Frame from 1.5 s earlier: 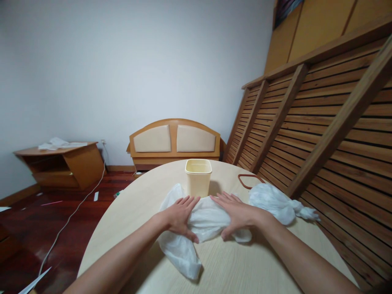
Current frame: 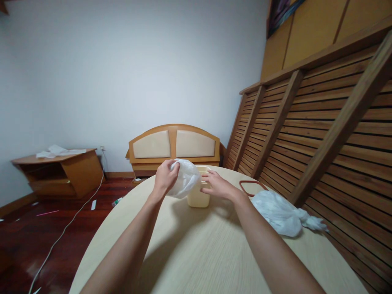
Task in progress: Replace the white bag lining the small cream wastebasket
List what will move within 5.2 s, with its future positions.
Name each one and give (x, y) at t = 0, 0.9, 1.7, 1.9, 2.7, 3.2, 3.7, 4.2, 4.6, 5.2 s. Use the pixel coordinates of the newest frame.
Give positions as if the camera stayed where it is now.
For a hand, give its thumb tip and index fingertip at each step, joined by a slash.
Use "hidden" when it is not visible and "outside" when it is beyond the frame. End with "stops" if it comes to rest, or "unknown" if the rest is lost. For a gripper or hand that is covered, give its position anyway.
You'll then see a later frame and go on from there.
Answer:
loose white plastic bag: (184, 179) (187, 201) (206, 200) (205, 198) (203, 206) (203, 206) (209, 200) (205, 199) (203, 203) (203, 205)
small cream wastebasket: (199, 189) (205, 200) (204, 198) (204, 199) (201, 201) (202, 206) stops
left hand: (178, 163)/(179, 163) (196, 177)/(196, 181) (201, 199)/(199, 176) (200, 194)/(205, 184) (197, 188)/(197, 175) (201, 186)/(194, 183) (187, 185)/(192, 179) (180, 169)/(179, 171) (176, 176)/(174, 179) (177, 183)/(174, 183)
right hand: (200, 191)/(197, 186) (203, 193)/(203, 193) (221, 185)/(215, 181) (219, 187)/(211, 186) (214, 190)/(208, 179) (211, 184)/(211, 186) (220, 166)/(219, 172) (227, 168)/(226, 175) (222, 176)/(219, 177) (219, 187)/(217, 188)

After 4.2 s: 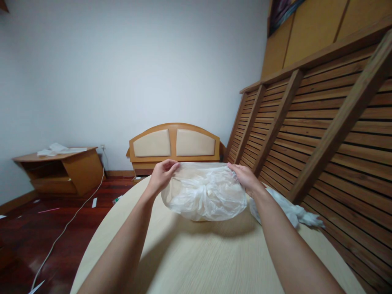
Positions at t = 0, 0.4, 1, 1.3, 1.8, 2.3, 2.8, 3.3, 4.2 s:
loose white plastic bag: (205, 193) (203, 197) (203, 199) (204, 202) (205, 201) (206, 203) (202, 213) (195, 231) (203, 234)
small cream wastebasket: (202, 198) (202, 198) (202, 198) (202, 198) (206, 198) (205, 200) (201, 206) (199, 219) (203, 222)
left hand: (181, 164)/(179, 166) (177, 171)/(175, 174) (178, 179)/(175, 179) (193, 179)/(187, 182) (187, 193)/(189, 187) (191, 196)/(187, 183) (195, 185)/(188, 176) (187, 187)/(188, 184) (197, 189)/(197, 175)
right hand: (226, 164)/(225, 171) (222, 172)/(219, 173) (219, 183)/(217, 184) (222, 180)/(220, 178) (214, 182)/(211, 177) (216, 175)/(214, 170) (209, 188)/(204, 176) (212, 200)/(201, 181) (209, 191)/(205, 180)

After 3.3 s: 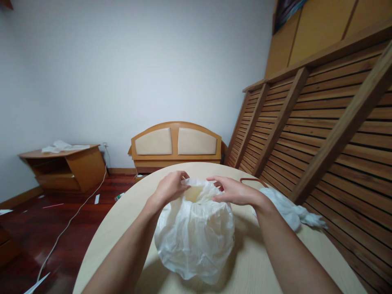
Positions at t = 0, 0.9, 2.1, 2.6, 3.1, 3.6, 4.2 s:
loose white plastic bag: (196, 230) (205, 234) (205, 224) (210, 226) (213, 230) (209, 226) (211, 224)
left hand: (189, 186)/(190, 184) (199, 188)/(199, 175) (201, 182)/(198, 174) (195, 184)/(193, 189) (197, 187)/(199, 187) (196, 184)/(193, 190) (195, 185)/(195, 176)
right hand: (213, 200)/(203, 181) (211, 191)/(207, 179) (211, 181)/(206, 183) (211, 187)/(206, 190) (212, 186)/(206, 184) (213, 179)/(205, 178) unknown

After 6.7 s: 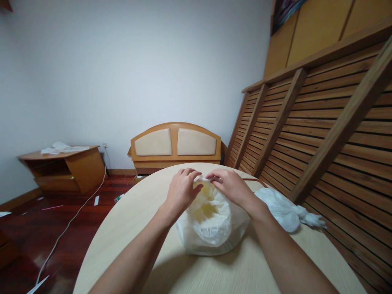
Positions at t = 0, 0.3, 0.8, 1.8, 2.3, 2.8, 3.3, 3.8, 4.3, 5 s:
loose white plastic bag: (209, 220) (209, 219) (203, 212) (201, 217) (198, 207) (199, 205) (199, 202) (202, 200) (201, 199) (201, 204)
small cream wastebasket: (208, 216) (207, 213) (204, 208) (203, 209) (201, 203) (199, 201) (198, 200) stops
left hand: (200, 184)/(201, 176) (200, 180)/(200, 179) (193, 175)/(191, 177) (187, 175)/(185, 179) (182, 172)/(180, 176) stops
right hand: (212, 180)/(205, 179) (208, 179)/(207, 171) (212, 187)/(212, 182) (219, 186)/(224, 200) (219, 192)/(217, 183) (220, 191)/(216, 185) (214, 199)/(212, 174) (225, 194)/(218, 181) (219, 188)/(213, 192) (204, 195)/(203, 198)

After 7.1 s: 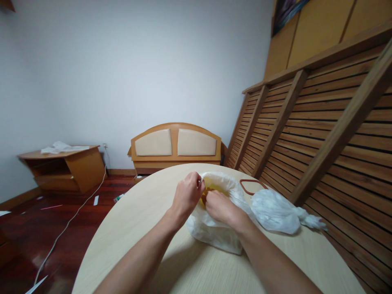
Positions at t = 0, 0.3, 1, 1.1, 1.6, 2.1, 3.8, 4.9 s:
loose white plastic bag: (216, 216) (215, 213) (217, 215) (218, 219) (216, 223) (215, 224) (211, 218) (210, 211)
small cream wastebasket: (213, 207) (214, 208) (214, 207) (215, 208) (212, 214) (212, 215) (207, 211) (206, 203)
left hand: (200, 182)/(200, 183) (200, 182)/(200, 184) (201, 180)/(199, 182) (201, 181)/(200, 184) (195, 188)/(202, 185) (203, 191)/(207, 189) (197, 186)/(199, 187) (219, 196)/(216, 189)
right hand: (207, 200)/(202, 204) (205, 204)/(203, 211) (225, 184)/(218, 178) (225, 181)/(220, 182) (216, 187)/(212, 187) (219, 191)/(212, 191) (204, 205)/(205, 213) (221, 184)/(216, 182)

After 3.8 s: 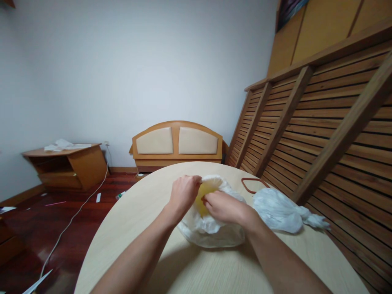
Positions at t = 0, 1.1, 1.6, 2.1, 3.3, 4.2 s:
loose white plastic bag: (212, 216) (210, 209) (210, 204) (210, 201) (208, 196) (207, 201)
small cream wastebasket: (208, 209) (207, 201) (208, 198) (207, 196) (210, 194) (206, 194)
left hand: (198, 183)/(200, 185) (220, 194)/(217, 186) (205, 190)/(209, 186) (206, 192)/(206, 187) (209, 209)/(192, 184) (201, 189)/(198, 178)
right hand: (205, 203)/(206, 210) (222, 182)/(217, 180) (218, 181)/(219, 170) (218, 189)/(218, 189) (213, 209)/(227, 185) (210, 197)/(223, 171)

